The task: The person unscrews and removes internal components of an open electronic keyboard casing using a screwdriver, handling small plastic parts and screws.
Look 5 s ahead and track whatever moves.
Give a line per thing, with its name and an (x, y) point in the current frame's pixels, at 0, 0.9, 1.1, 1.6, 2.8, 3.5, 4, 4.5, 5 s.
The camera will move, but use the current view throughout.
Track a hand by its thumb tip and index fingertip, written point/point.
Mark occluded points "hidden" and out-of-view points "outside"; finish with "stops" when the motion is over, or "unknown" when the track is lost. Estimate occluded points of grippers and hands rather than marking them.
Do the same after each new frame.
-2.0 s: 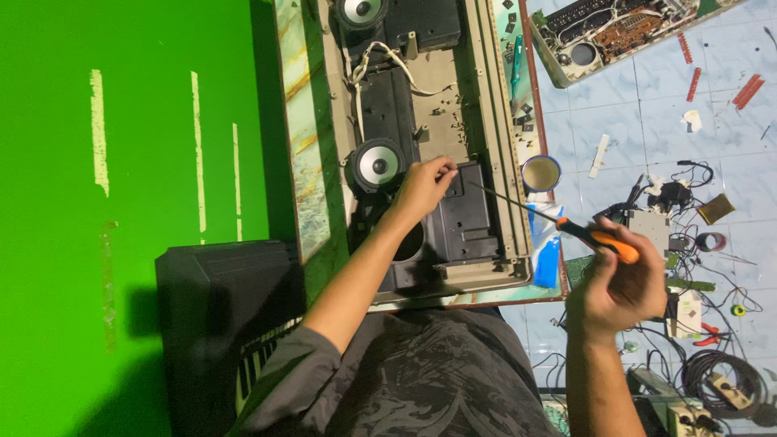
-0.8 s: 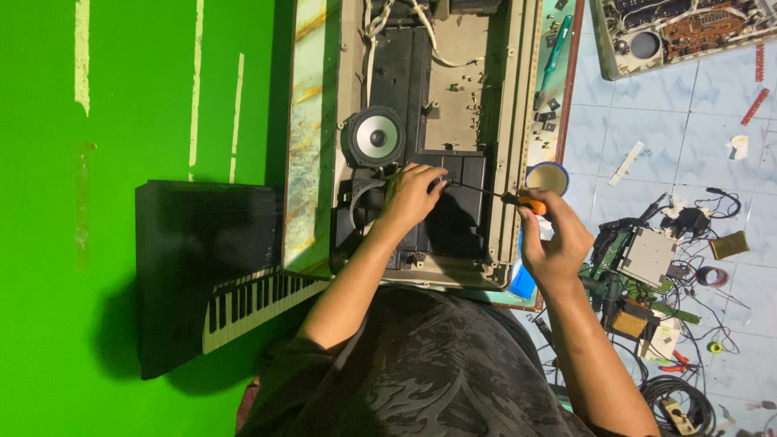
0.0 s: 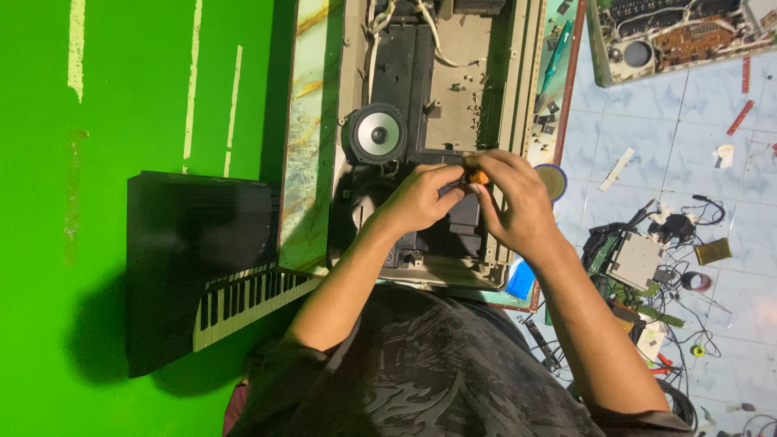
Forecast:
orange and black screwdriver: (475, 177) (475, 193) (472, 196) (463, 194) (463, 201) (460, 208) (459, 198) (468, 188) (467, 183)
left hand: (464, 194)/(466, 180) (472, 199)/(473, 188) (470, 199)/(459, 195) (455, 200)/(468, 185) (464, 203)/(471, 190) (456, 210)/(464, 198) (448, 201)/(463, 193) (466, 196)/(467, 183) (465, 193)/(470, 183)
right hand: (476, 184)/(473, 158) (471, 198)/(472, 178) (471, 203)/(466, 174) (464, 202)/(468, 184) (469, 210)/(464, 186) (448, 212)/(455, 193) (450, 204)/(468, 192) (462, 197)/(468, 176) (460, 185)/(472, 180)

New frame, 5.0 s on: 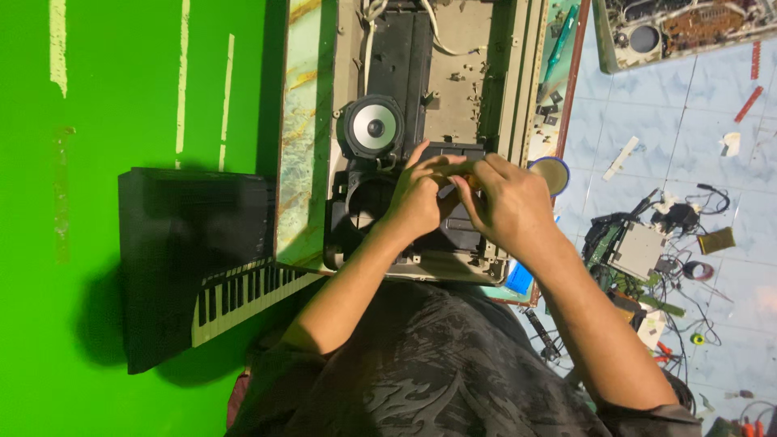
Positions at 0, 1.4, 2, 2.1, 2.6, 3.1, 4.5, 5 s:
orange and black screwdriver: (464, 178) (448, 187) (451, 197) (452, 193) (461, 181) (465, 181) (462, 180) (455, 184)
left hand: (462, 189)/(467, 177) (449, 201)/(457, 181) (448, 207)/(455, 187) (434, 201)/(441, 194) (453, 193)/(459, 158) (461, 186)/(463, 168) (461, 189)/(470, 170) (450, 193)/(458, 178)
right hand: (457, 181)/(470, 176) (451, 193)/(459, 167) (448, 207)/(450, 181) (458, 202)/(455, 176) (461, 189)/(455, 166) (454, 187)/(469, 164) (471, 201)/(461, 160) (452, 203)/(454, 166)

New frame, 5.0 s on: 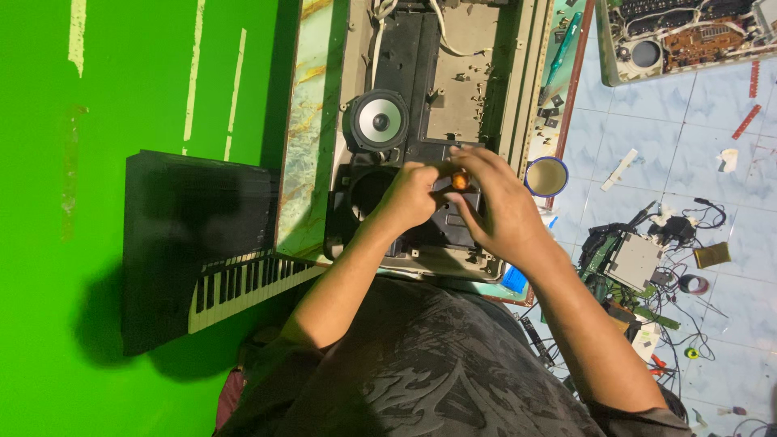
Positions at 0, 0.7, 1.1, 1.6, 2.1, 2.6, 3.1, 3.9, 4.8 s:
orange and black screwdriver: (458, 181) (452, 177) (458, 177) (465, 177) (463, 171) (463, 169) (466, 165) (491, 163) (476, 173)
left hand: (452, 190)/(460, 176) (456, 184)/(456, 161) (457, 187)/(460, 165) (456, 188)/(464, 163) (447, 180)/(452, 165) (460, 179)/(462, 160) (463, 177)/(459, 158) (445, 181)/(444, 151) (441, 184)/(456, 154)
right hand: (454, 198)/(458, 161) (452, 186)/(456, 154) (459, 189)/(458, 155) (455, 194)/(467, 153) (470, 184)/(461, 146) (461, 183)/(465, 143) (465, 177)/(470, 145) (487, 173)/(497, 146) (474, 183)/(477, 159)

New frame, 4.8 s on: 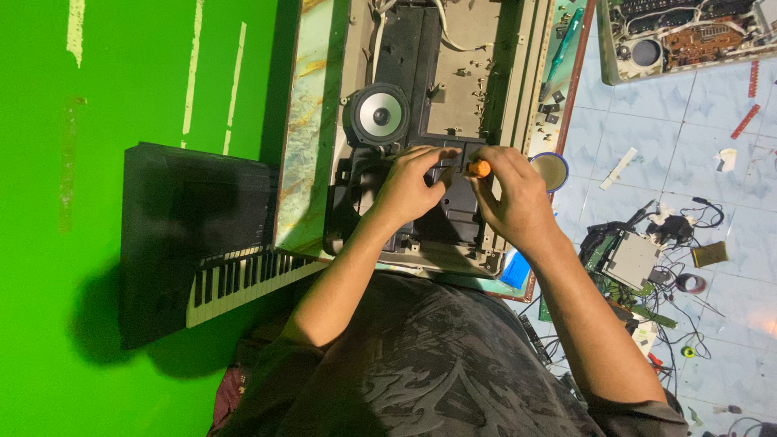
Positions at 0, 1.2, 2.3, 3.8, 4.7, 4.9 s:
orange and black screwdriver: (477, 169) (468, 165) (494, 156) (561, 154) (562, 159) (555, 167)
left hand: (441, 180)/(457, 149) (463, 183)/(471, 163) (450, 188)/(458, 147) (470, 124)/(467, 118) (452, 157)/(465, 140) (448, 153)/(451, 139)
right hand: (475, 179)/(478, 154) (472, 183)/(468, 145) (491, 161)/(503, 138) (550, 153)/(557, 143) (556, 159)/(562, 146) (547, 168)/(555, 157)

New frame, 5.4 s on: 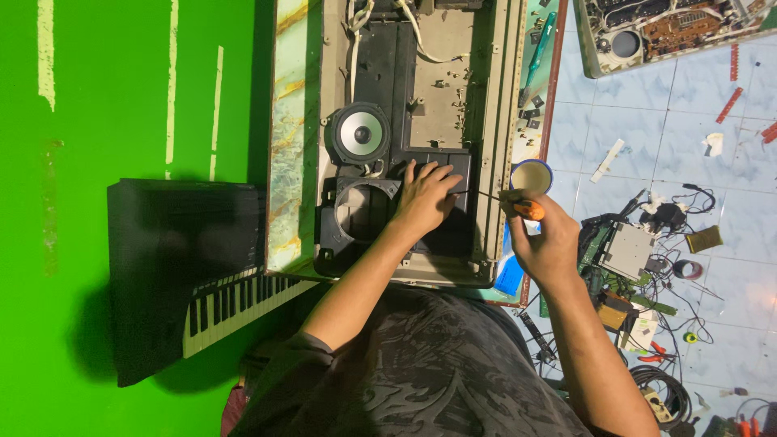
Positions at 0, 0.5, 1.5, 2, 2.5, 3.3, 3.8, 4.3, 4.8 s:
orange and black screwdriver: (514, 204) (513, 205) (518, 210) (520, 210) (516, 207) (503, 215) (502, 197) (504, 198) (493, 202)
left hand: (453, 198)/(459, 178) (454, 199)/(461, 178) (451, 205)/(462, 189) (441, 208)/(462, 188) (453, 205)/(461, 189) (500, 220)/(525, 197) (506, 204)/(511, 190) (514, 211)/(511, 189) (494, 214)/(515, 189)
right hand: (512, 209)/(519, 195) (512, 209)/(519, 196) (516, 213)/(518, 203) (518, 212)/(526, 200) (513, 211)/(517, 200) (497, 217)/(500, 205) (497, 200)/(512, 187) (500, 207)/(507, 184) (485, 205)/(490, 188)

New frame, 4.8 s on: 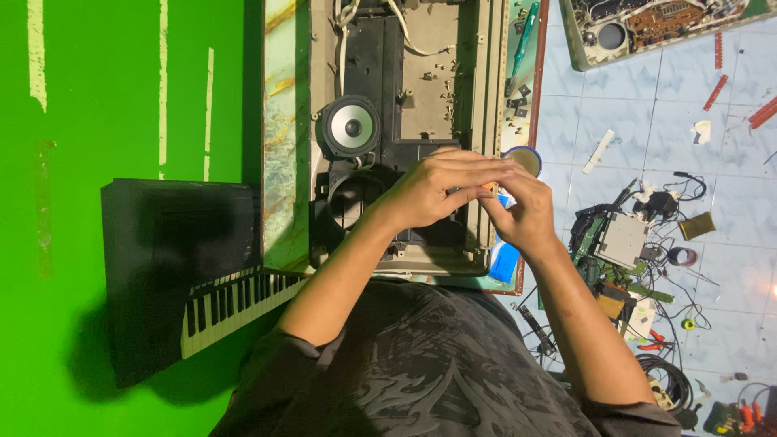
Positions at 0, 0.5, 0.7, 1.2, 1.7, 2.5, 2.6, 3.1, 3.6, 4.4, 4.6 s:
left hand: (489, 198)/(508, 173) (498, 211)/(505, 198) (495, 208)/(503, 190) (490, 195)/(502, 188) (500, 181)/(488, 167) (506, 195)/(514, 182) (502, 195)/(506, 179) (496, 194)/(487, 179) (496, 192)/(499, 174) (503, 190)/(500, 168) (505, 188)/(522, 153)
right hand: (480, 191)/(484, 174) (487, 200)/(506, 187) (484, 201)/(495, 191) (477, 204)/(492, 178) (475, 196)/(488, 149) (488, 193)/(503, 172) (486, 191)/(500, 176) (488, 192)/(503, 154) (490, 189)/(504, 161) stops

